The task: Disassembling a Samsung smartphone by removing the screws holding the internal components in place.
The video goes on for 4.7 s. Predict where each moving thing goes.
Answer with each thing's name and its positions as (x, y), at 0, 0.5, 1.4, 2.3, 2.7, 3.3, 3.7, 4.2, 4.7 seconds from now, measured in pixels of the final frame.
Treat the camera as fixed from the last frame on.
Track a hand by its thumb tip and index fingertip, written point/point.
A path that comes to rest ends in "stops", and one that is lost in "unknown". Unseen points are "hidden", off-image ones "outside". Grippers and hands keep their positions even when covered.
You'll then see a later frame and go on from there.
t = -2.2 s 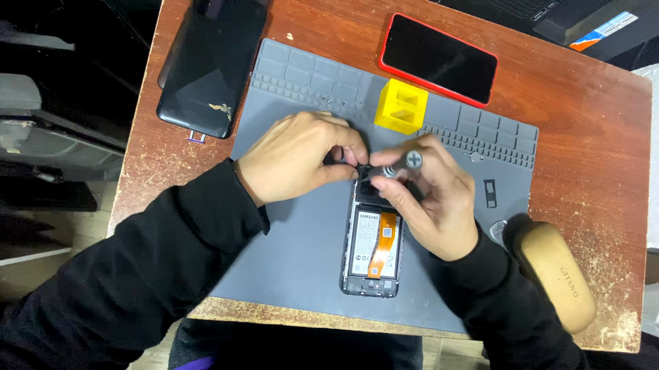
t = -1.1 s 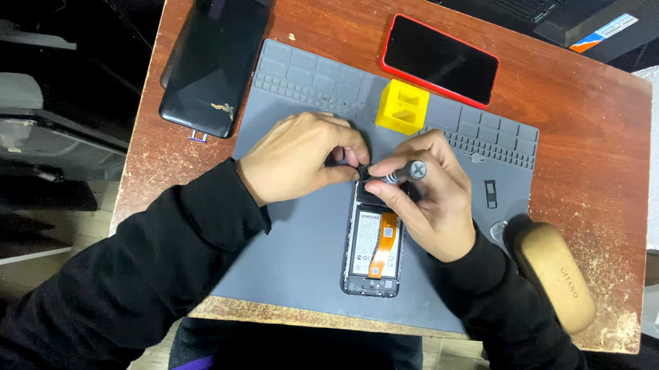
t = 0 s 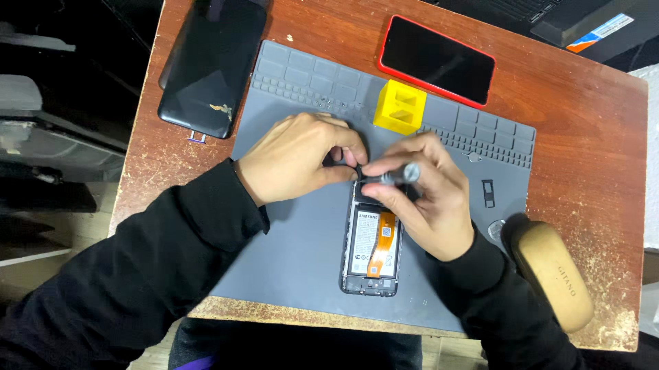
precision screwdriver with dark grip and silver cap: (393, 178) (391, 164) (395, 178) (400, 165) (402, 168) (397, 181) (391, 182) (393, 183) (393, 193)
left hand: (352, 175)/(352, 167) (352, 175)/(349, 168) (351, 176)/(353, 168) (351, 175)/(352, 166) (351, 178)/(353, 166) (348, 196)/(356, 166) stops
right hand: (372, 179)/(370, 162) (381, 175)/(373, 146) (370, 184)/(369, 165) (383, 169)/(380, 153) (385, 176)/(382, 160) (379, 188)/(374, 171) (374, 194)/(371, 171) (377, 194)/(373, 174) (367, 202)/(373, 180)

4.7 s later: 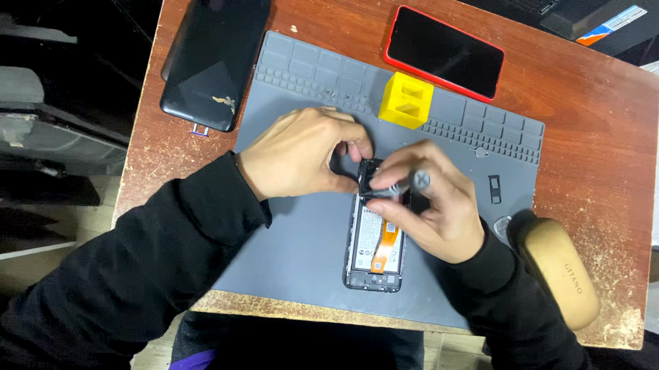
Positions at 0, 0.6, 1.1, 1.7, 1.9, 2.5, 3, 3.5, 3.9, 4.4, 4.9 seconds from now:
precision screwdriver with dark grip and silver cap: (399, 188) (401, 176) (427, 159) (436, 139) (440, 140) (413, 161) (409, 162) (404, 163) (403, 161) (394, 166) (395, 168)
left hand: (353, 190)/(358, 161) (353, 192)/(359, 161) (353, 181)/(358, 161) (381, 151)/(384, 147) (381, 150)/(382, 148) (368, 157)/(366, 154) (365, 158)/(363, 157) (364, 158)/(360, 157) (363, 159)/(359, 157) (363, 165)/(361, 159) (364, 165)/(362, 157)
right hand: (372, 197)/(379, 174) (386, 187)/(382, 163) (415, 165)/(418, 142) (423, 143)/(432, 127) (427, 143)/(435, 126) (399, 170)/(403, 152) (395, 170)/(398, 151) (391, 171)/(388, 154) (394, 172)/(388, 145) (385, 177)/(378, 158) (378, 173)/(380, 152)

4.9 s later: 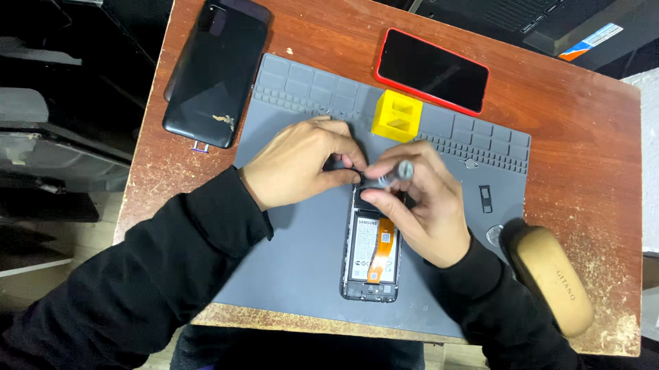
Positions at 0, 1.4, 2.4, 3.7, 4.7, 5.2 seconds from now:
precision screwdriver with dark grip and silver cap: (387, 180) (389, 174) (396, 170) (473, 166) (460, 189) (459, 191)
left hand: (358, 178)/(356, 170) (356, 178)/(355, 170) (357, 178)/(355, 170) (375, 166)/(373, 164) (379, 193)/(380, 176) (379, 192)/(380, 177)
right hand: (371, 185)/(372, 165) (378, 183)/(370, 162) (384, 178)/(378, 159) (453, 169)/(455, 156) (445, 189)/(446, 182) (444, 188)/(443, 181)

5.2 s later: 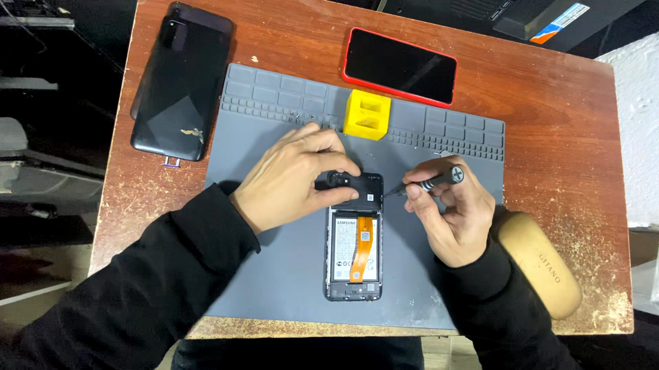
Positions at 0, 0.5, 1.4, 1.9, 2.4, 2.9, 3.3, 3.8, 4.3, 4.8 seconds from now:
precision screwdriver with dark grip and silver cap: (428, 184) (427, 185) (422, 188) (419, 195) (424, 183) (424, 184) (424, 181) (423, 183) (434, 184) (431, 176)
left hand: (353, 192)/(352, 177) (352, 192)/(351, 177) (352, 192)/(353, 178) (353, 193)/(351, 177) (353, 192)/(348, 177) (353, 192)/(348, 178) (353, 195)/(350, 175) (354, 195)/(351, 177) (354, 196)/(353, 177) (372, 188)/(370, 179)
right hand: (414, 182)/(413, 175) (415, 182)/(412, 175) (402, 193)/(402, 176) (394, 196)/(403, 184) (410, 192)/(412, 174) (409, 191)/(411, 177) (413, 189)/(413, 177) (410, 189)/(415, 189) (413, 184)/(415, 179) (410, 179)/(415, 172)

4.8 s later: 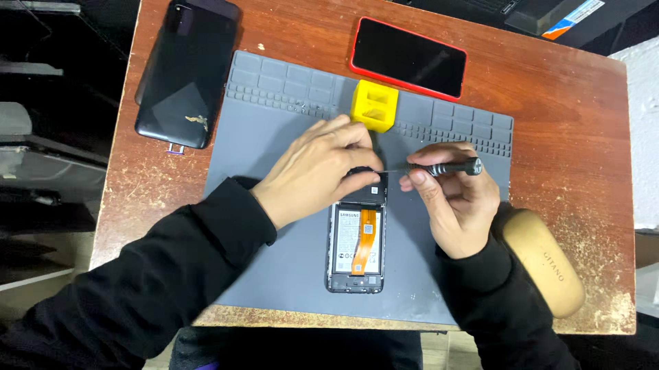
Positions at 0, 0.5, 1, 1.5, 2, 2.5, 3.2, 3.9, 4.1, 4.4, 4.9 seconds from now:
precision screwdriver with dark grip and silver cap: (438, 169) (436, 187) (430, 190) (429, 191) (424, 189) (426, 191) (421, 192) (420, 195) (419, 203) (424, 196) (422, 198)
left hand: (377, 180)/(376, 171) (370, 162)/(370, 154) (368, 164)/(372, 157) (371, 176)/(373, 168) stops
right hand: (416, 171)/(421, 164) (415, 187)/(415, 186) (408, 190)/(408, 185) (406, 190)/(408, 187) (395, 198)/(405, 182) (400, 196)/(407, 182) (397, 199)/(404, 186) (404, 206)/(416, 182) (389, 218)/(398, 196) (409, 201)/(415, 187) (395, 214)/(405, 193)

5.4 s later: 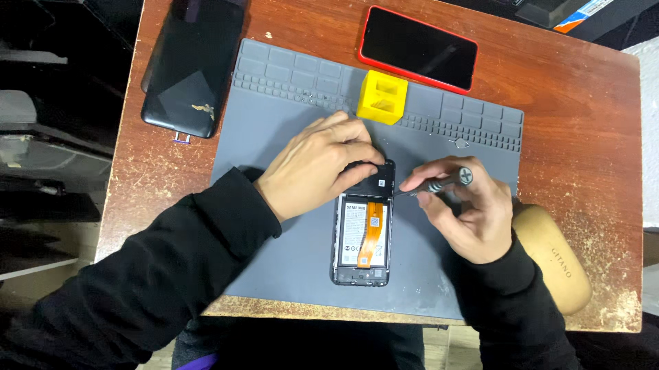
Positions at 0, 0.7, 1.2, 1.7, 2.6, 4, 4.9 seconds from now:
precision screwdriver with dark grip and silver cap: (436, 185) (435, 184) (447, 176) (447, 155) (456, 246) (448, 286) (438, 283)
left hand: (375, 170)/(380, 163) (375, 170)/(380, 163) (376, 170)/(380, 161) (384, 163)/(389, 148) (365, 158)/(361, 158) (345, 291)/(339, 267) (344, 291)/(340, 265)
right hand: (417, 189)/(426, 181) (419, 190)/(425, 182) (428, 178)/(428, 169) (427, 157)/(434, 150) (431, 244)/(431, 238) (429, 284)/(440, 281) (430, 292)/(425, 273)

